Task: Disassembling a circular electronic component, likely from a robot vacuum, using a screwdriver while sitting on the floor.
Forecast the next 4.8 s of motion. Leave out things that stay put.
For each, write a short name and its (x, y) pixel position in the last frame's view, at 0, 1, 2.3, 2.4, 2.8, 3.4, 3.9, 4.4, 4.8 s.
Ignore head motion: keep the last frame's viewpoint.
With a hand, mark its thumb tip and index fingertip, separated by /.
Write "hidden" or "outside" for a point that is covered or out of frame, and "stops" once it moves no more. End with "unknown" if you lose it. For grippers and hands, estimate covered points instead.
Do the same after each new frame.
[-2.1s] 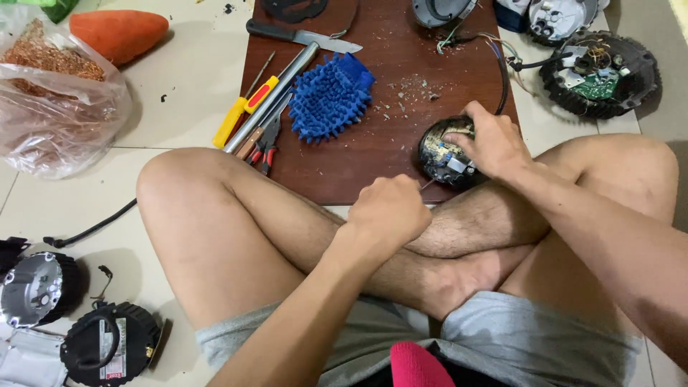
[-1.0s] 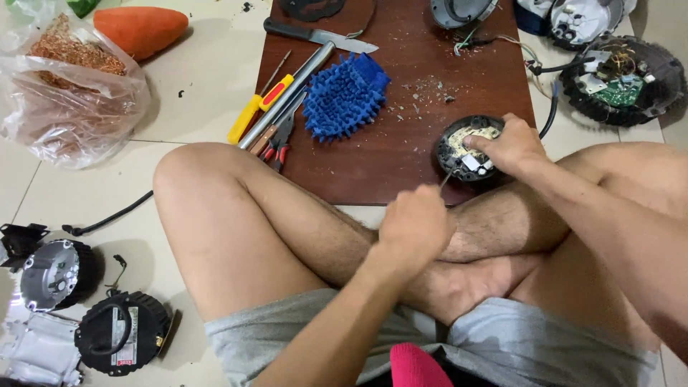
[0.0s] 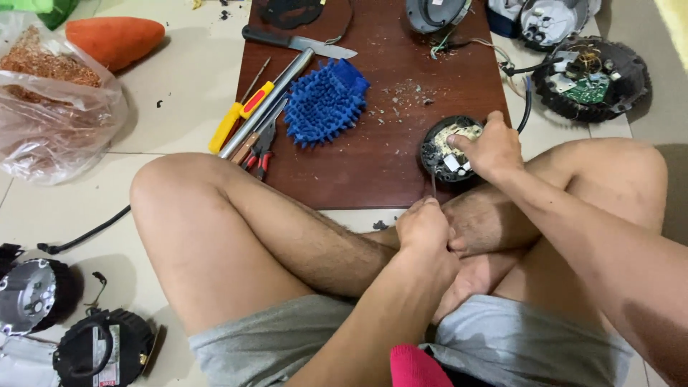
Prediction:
thin metal screwdriver: (434, 193) (388, 182) (410, 183) (410, 184) (408, 184) (408, 188) (410, 185) (414, 186) (406, 191)
small gray fragment: hidden hidden hidden hidden hidden hidden hidden (443, 125) (396, 137)
left hand: (427, 203)/(432, 201) (380, 189)/(383, 181) (404, 209)/(411, 190) (404, 211)/(412, 191) (398, 209)/(408, 190) (400, 208)/(408, 192) (403, 206)/(406, 194) (404, 206)/(408, 195) (405, 214)/(405, 194)
right hand: (452, 139)/(487, 126) (439, 159)/(430, 149) (449, 154)/(449, 148) (451, 154)/(451, 152) (445, 156)/(447, 151) (436, 169)/(434, 162) (438, 176)/(436, 165) (446, 133)/(447, 124) (459, 99)/(476, 74)

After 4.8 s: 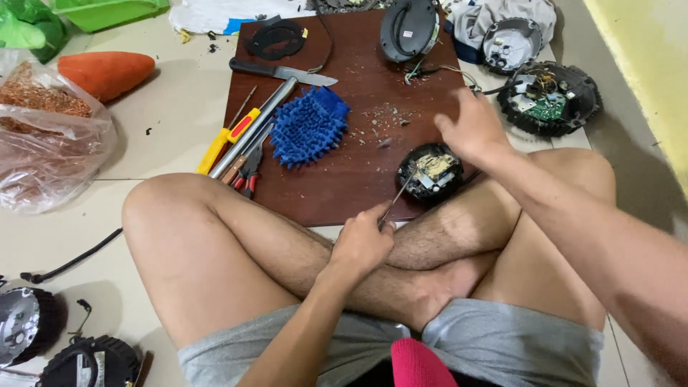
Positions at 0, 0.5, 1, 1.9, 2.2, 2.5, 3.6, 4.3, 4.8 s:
round black housing with cream circuit board: (430, 173) (419, 168) (427, 160) (421, 165) (422, 166) (416, 173) (417, 174) (426, 178) (427, 167)
thin metal screwdriver: (391, 204) (393, 202) (397, 189) (390, 205) (391, 210) (392, 208) (388, 209) (399, 215) (392, 215)
left hand: (390, 226)/(390, 207) (392, 227)/(392, 204) (392, 216)/(396, 194) (382, 229)/(388, 212) (381, 231)/(385, 228) (380, 223)/(383, 221) (390, 239)/(396, 232) (390, 237)/(399, 222) (394, 233)/(398, 211)
right hand: (437, 118)/(452, 96) (434, 168)/(445, 145) (445, 163)/(455, 148) (444, 158)/(441, 138) (426, 180)/(437, 139) (425, 185)/(427, 142) (434, 190)/(434, 149) (434, 189)/(433, 146) (435, 175)/(452, 145)

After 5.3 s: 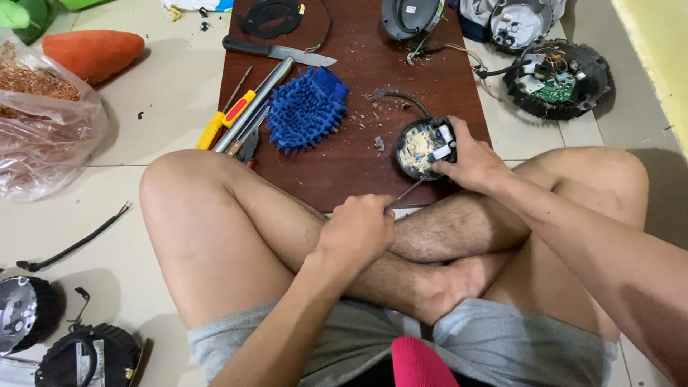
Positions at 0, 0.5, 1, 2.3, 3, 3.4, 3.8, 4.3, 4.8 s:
round black housing with cream circuit board: (428, 148) (422, 157) (427, 168) (448, 168) (426, 161) (432, 164) (426, 152) stops
thin metal screwdriver: (394, 201) (400, 187) (402, 176) (431, 193) (395, 186) (409, 182) (398, 174) (404, 176) (396, 178)
left hand: (387, 213)/(394, 209) (392, 199)/(398, 190) (393, 185)/(400, 179) (433, 226)/(431, 219) (412, 215)/(412, 200) (401, 190)/(404, 187) (394, 197)/(395, 180) (396, 190)/(404, 181) (391, 195)/(394, 184)
right hand: (433, 164)/(449, 119) (433, 169)/(437, 126) (434, 181)/(431, 136) (427, 133)/(455, 136) (452, 127)/(466, 148) (439, 126)/(448, 141) (443, 132)/(461, 134) (446, 131)/(453, 132) (444, 130)/(449, 127)

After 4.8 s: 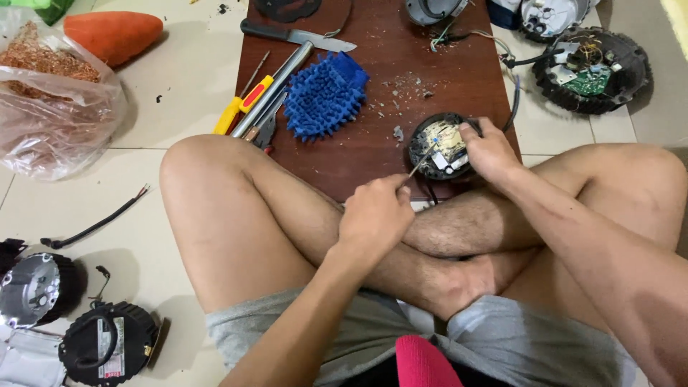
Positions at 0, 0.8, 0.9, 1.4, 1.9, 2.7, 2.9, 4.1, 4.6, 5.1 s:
round black housing with cream circuit board: (442, 147) (460, 140) (457, 140) (442, 147) (454, 141) (440, 153) (449, 154) stops
thin metal screwdriver: (410, 176) (406, 179) (409, 182) (435, 169) (427, 178) (413, 183) (409, 185) (411, 185) (398, 168) (402, 175)
left hand: (404, 194)/(407, 183) (397, 192)/(404, 187) (399, 191)/(408, 192) (417, 191)/(418, 196) (435, 215)/(429, 207) (401, 183)/(403, 185) (399, 200)/(401, 198) (408, 191)/(406, 182) (391, 175)/(396, 174) (399, 195)/(405, 189)
right hand: (461, 128)/(467, 124) (485, 124)/(486, 111) (480, 123)/(481, 109) (453, 128)/(459, 124) (470, 126)/(481, 125) (452, 117)/(462, 128) (448, 134)/(477, 127) (446, 152)/(479, 135) (443, 152)/(470, 135) (443, 152)/(471, 138)

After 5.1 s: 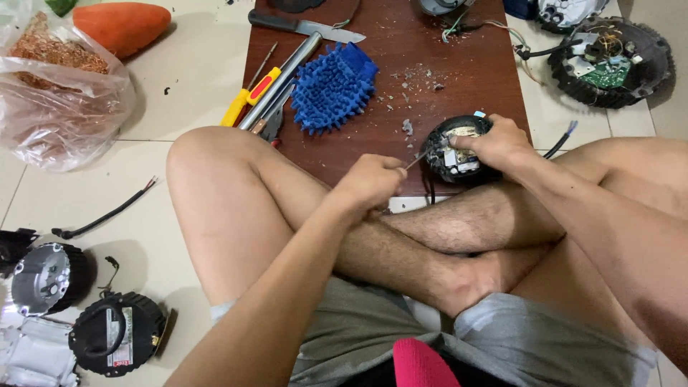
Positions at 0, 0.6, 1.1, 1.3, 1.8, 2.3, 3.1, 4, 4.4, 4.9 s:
thin metal screwdriver: (407, 168) (404, 173) (413, 164) (411, 162) (420, 170) (422, 178) (422, 187) (413, 174) (398, 179) (399, 181)
left hand: (404, 188)/(410, 182) (392, 180)/(399, 172) (400, 185)/(406, 171) (396, 180)/(401, 174) (407, 180)/(415, 180) (403, 187)/(413, 185) (411, 205)/(415, 198) (399, 180)/(405, 181) (391, 185)/(396, 183) (391, 184)/(392, 178)
right hand: (450, 144)/(480, 130) (445, 143)/(477, 131) (471, 112)/(495, 120) (468, 113)/(488, 122) (478, 108)/(493, 122) (472, 99)/(479, 114) (474, 98)/(478, 108) (446, 114)/(452, 121) (454, 108)/(458, 123) (455, 113)/(464, 118)

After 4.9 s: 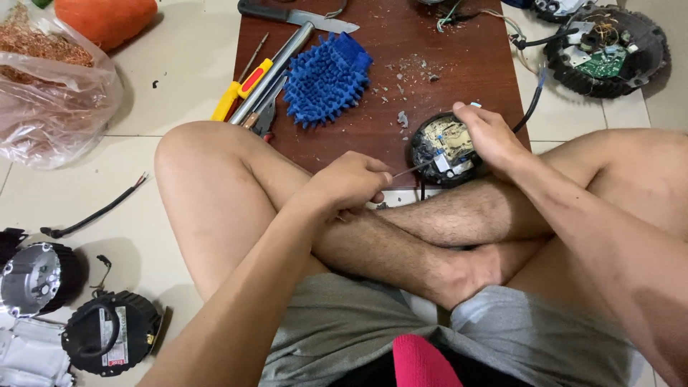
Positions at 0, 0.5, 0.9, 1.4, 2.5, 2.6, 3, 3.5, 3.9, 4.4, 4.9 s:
round black housing with cream circuit board: (447, 149) (450, 155) (454, 155) (446, 149) (461, 136) (459, 132) (461, 137) (456, 137) stops
thin metal screwdriver: (394, 176) (421, 175) (433, 188) (426, 185) (436, 163) (431, 171) (408, 168) (410, 172) (410, 175) (413, 172) (434, 157)
left hand: (387, 180)/(388, 173) (406, 184)/(400, 182) (429, 218)/(430, 218) (431, 215)/(426, 194) (419, 189)/(422, 184) (425, 200)/(425, 178) (397, 179)/(404, 170) (399, 179)/(407, 172) (401, 184)/(403, 175) (404, 182)/(410, 174) (421, 176)/(417, 176)
right hand: (450, 107)/(460, 112) (438, 116)/(448, 125) (437, 118)/(450, 124) (451, 113)/(464, 121) (458, 157)/(481, 119) (461, 147)/(488, 117) (456, 150)/(469, 111) stops

